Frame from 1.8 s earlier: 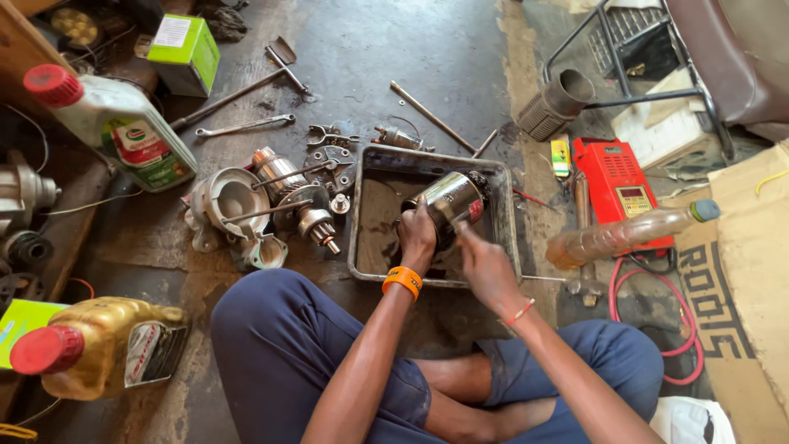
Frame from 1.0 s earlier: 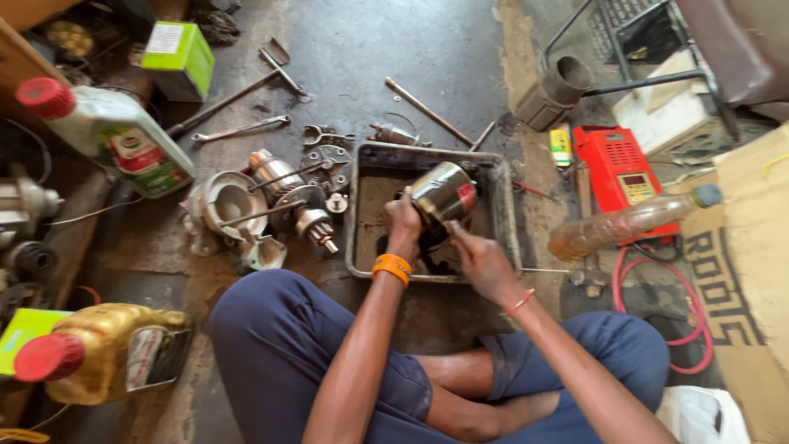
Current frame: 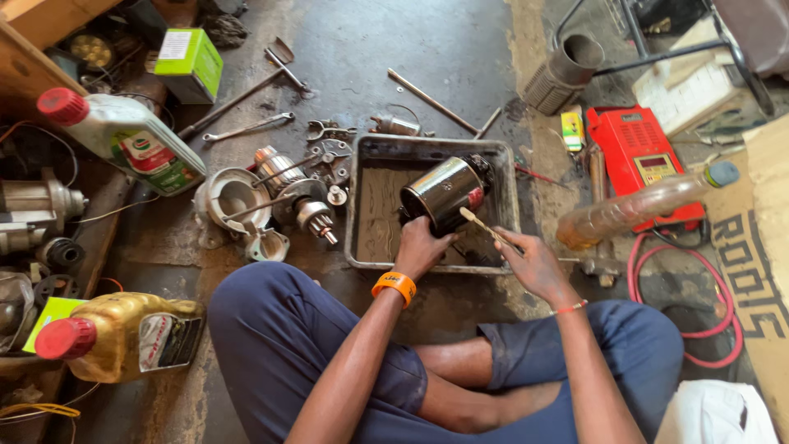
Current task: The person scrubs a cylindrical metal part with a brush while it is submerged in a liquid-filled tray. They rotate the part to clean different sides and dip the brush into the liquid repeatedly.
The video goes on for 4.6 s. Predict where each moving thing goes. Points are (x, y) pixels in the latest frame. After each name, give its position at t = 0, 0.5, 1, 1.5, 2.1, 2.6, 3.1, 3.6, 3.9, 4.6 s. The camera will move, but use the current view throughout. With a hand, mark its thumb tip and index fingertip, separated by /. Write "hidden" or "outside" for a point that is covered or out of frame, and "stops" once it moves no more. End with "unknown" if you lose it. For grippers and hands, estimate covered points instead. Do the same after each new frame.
dirty toothbrush: (487, 228) (493, 231) (481, 257) (470, 248) (476, 185) (415, 207) (438, 207) (443, 209) (425, 216) (441, 219)
left hand: (448, 228)/(434, 219) (450, 216)/(446, 207) (426, 200)/(432, 206) (441, 216)/(437, 200) (444, 218)/(438, 199) (441, 216)/(445, 200) (439, 214)/(438, 200) (435, 214)/(437, 207) (407, 185)/(431, 184) (393, 174)/(426, 176)
right hand: (496, 243)/(498, 228) (501, 246)/(502, 231) (500, 265)/(498, 259) (482, 255)/(483, 251) (501, 203)/(490, 195) (450, 210)/(437, 201) (457, 216)/(449, 211) (456, 221)/(446, 210) (455, 225)/(446, 218) (459, 234)/(454, 225)

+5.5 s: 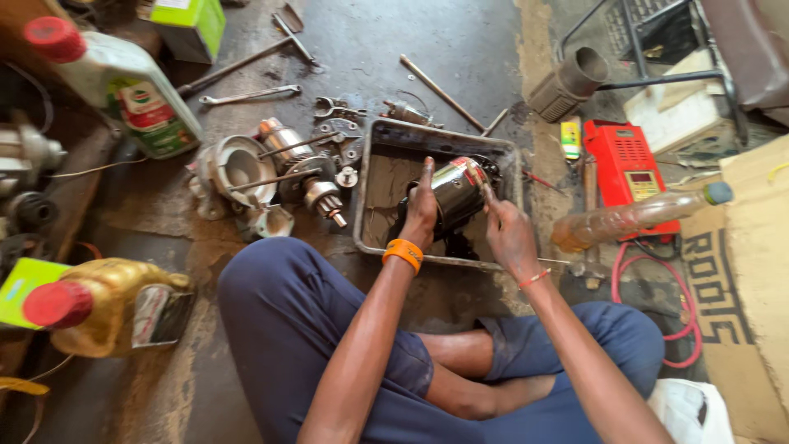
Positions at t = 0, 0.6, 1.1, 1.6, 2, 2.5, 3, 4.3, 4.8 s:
dirty toothbrush: (482, 187) (500, 242) (498, 195) (467, 192) (475, 167) (490, 188) (491, 200) (488, 244) (461, 196)
left hand: (427, 162)/(452, 178) (448, 176)/(440, 190) (417, 159)/(453, 168) (412, 158)/(429, 157) (409, 155)/(423, 153) (412, 157)/(431, 155) (419, 158)/(459, 171) (452, 191)/(445, 175) (454, 197)/(455, 178)
right hand: (485, 214)/(479, 204) (513, 250)/(506, 243) (518, 219)/(510, 208) (475, 198)/(471, 197) (486, 188)/(476, 183) (490, 214)/(483, 211) (496, 225)/(487, 220) (508, 252)/(496, 240) (479, 207)/(469, 194)

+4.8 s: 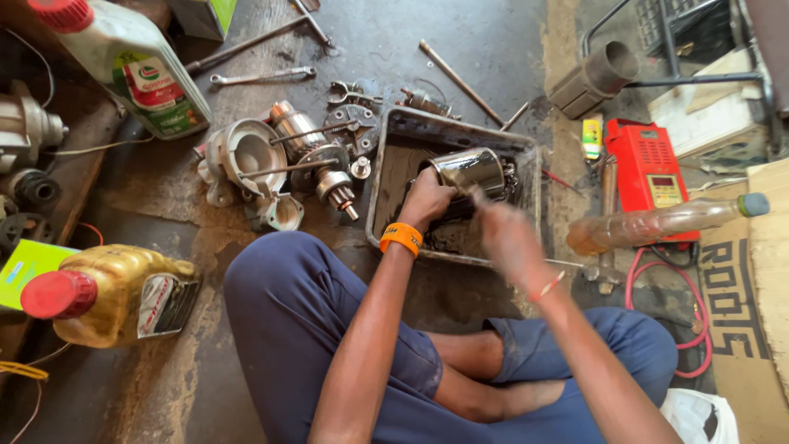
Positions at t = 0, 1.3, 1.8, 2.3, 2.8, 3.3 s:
dirty toothbrush: (469, 190) (474, 192) (481, 189) (464, 192) (465, 194) (483, 183)
left hand: (460, 190)/(461, 170) (446, 193)/(447, 176) (446, 187)/(448, 175) (445, 187)/(445, 169) (445, 188)/(435, 161) (446, 195)/(443, 169)
right hand: (487, 202)/(477, 188) (486, 204)/(477, 192) (491, 219)/(485, 210) (481, 220)/(476, 198) (484, 218)/(476, 203) (483, 214)/(481, 197)

